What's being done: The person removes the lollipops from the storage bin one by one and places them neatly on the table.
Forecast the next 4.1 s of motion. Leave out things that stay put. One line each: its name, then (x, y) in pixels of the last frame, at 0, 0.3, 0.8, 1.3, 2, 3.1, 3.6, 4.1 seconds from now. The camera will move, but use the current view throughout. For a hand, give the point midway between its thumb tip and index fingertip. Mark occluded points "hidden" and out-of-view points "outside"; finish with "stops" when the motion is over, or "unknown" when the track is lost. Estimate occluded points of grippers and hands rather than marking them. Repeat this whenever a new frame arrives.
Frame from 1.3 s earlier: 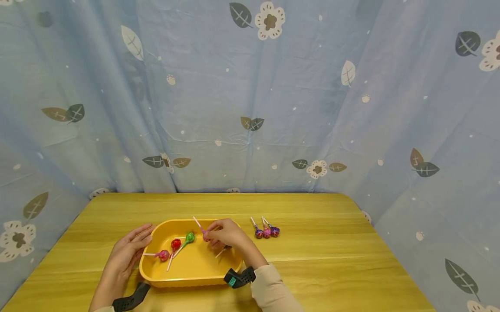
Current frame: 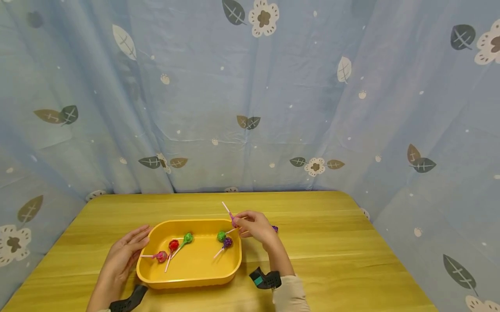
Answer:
pink lollipop: (234, 220) (246, 215) (266, 215) (280, 220) (280, 226) stops
right hand: (232, 220) (245, 214) (264, 214) (278, 219) (279, 225) (281, 223) (273, 215) (251, 211)

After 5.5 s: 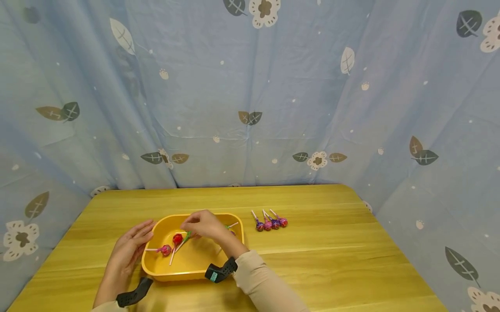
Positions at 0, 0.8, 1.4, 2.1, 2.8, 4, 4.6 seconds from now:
pink lollipop: (163, 250) (163, 250) (162, 248) (165, 250) (190, 238) (233, 216) (255, 210)
right hand: (178, 228) (159, 242) (159, 252) (162, 254) (187, 244) (230, 218) (252, 209)

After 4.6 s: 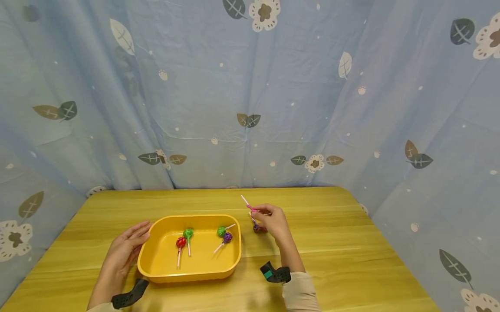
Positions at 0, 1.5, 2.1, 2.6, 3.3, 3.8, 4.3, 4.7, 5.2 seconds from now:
pink lollipop: (252, 211) (286, 220) stops
right hand: (250, 211) (285, 221) (286, 220) (277, 213) (250, 207) (218, 214) (201, 219) (184, 229) (173, 236)

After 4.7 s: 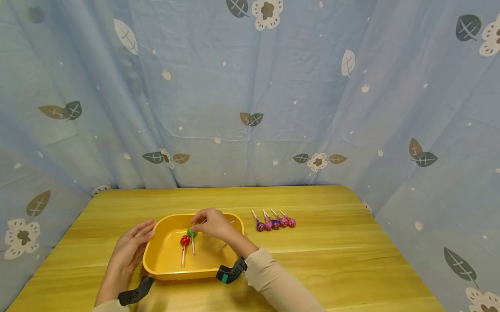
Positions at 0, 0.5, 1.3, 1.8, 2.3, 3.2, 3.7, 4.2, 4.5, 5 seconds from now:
red lollipop: (185, 243) (185, 243) (180, 245) (181, 249) (188, 244) (220, 227) (232, 221) (246, 214) (256, 210) (275, 207)
right hand: (188, 227) (177, 235) (173, 244) (176, 246) (183, 240) (217, 222) (230, 216) (245, 210) (255, 207) (275, 205)

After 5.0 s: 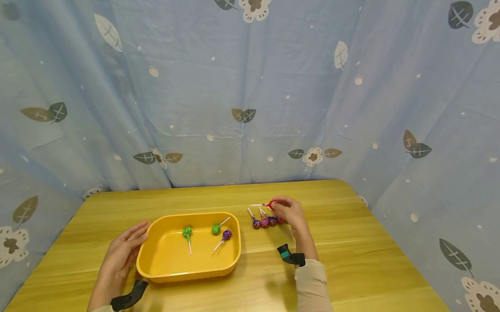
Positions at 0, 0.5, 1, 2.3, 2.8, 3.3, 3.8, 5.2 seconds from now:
red lollipop: (270, 205) (283, 205) (292, 211) (293, 216) (293, 215) (294, 216) (295, 215) hidden
right hand: (270, 202) (284, 204) (292, 210) (292, 215) (293, 214) (295, 213) (296, 212) (282, 204)

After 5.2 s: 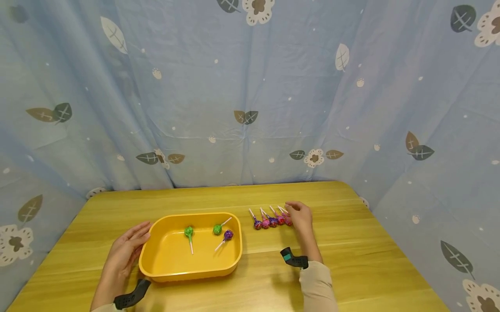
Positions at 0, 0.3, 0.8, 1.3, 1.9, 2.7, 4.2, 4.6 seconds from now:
green lollipop: (189, 234) (189, 234) (189, 234) (189, 234) (189, 234) (183, 239) (199, 239) (205, 236)
right hand: (284, 205) (267, 205) (241, 207) (210, 215) (190, 227) (178, 236) (191, 236) (199, 233)

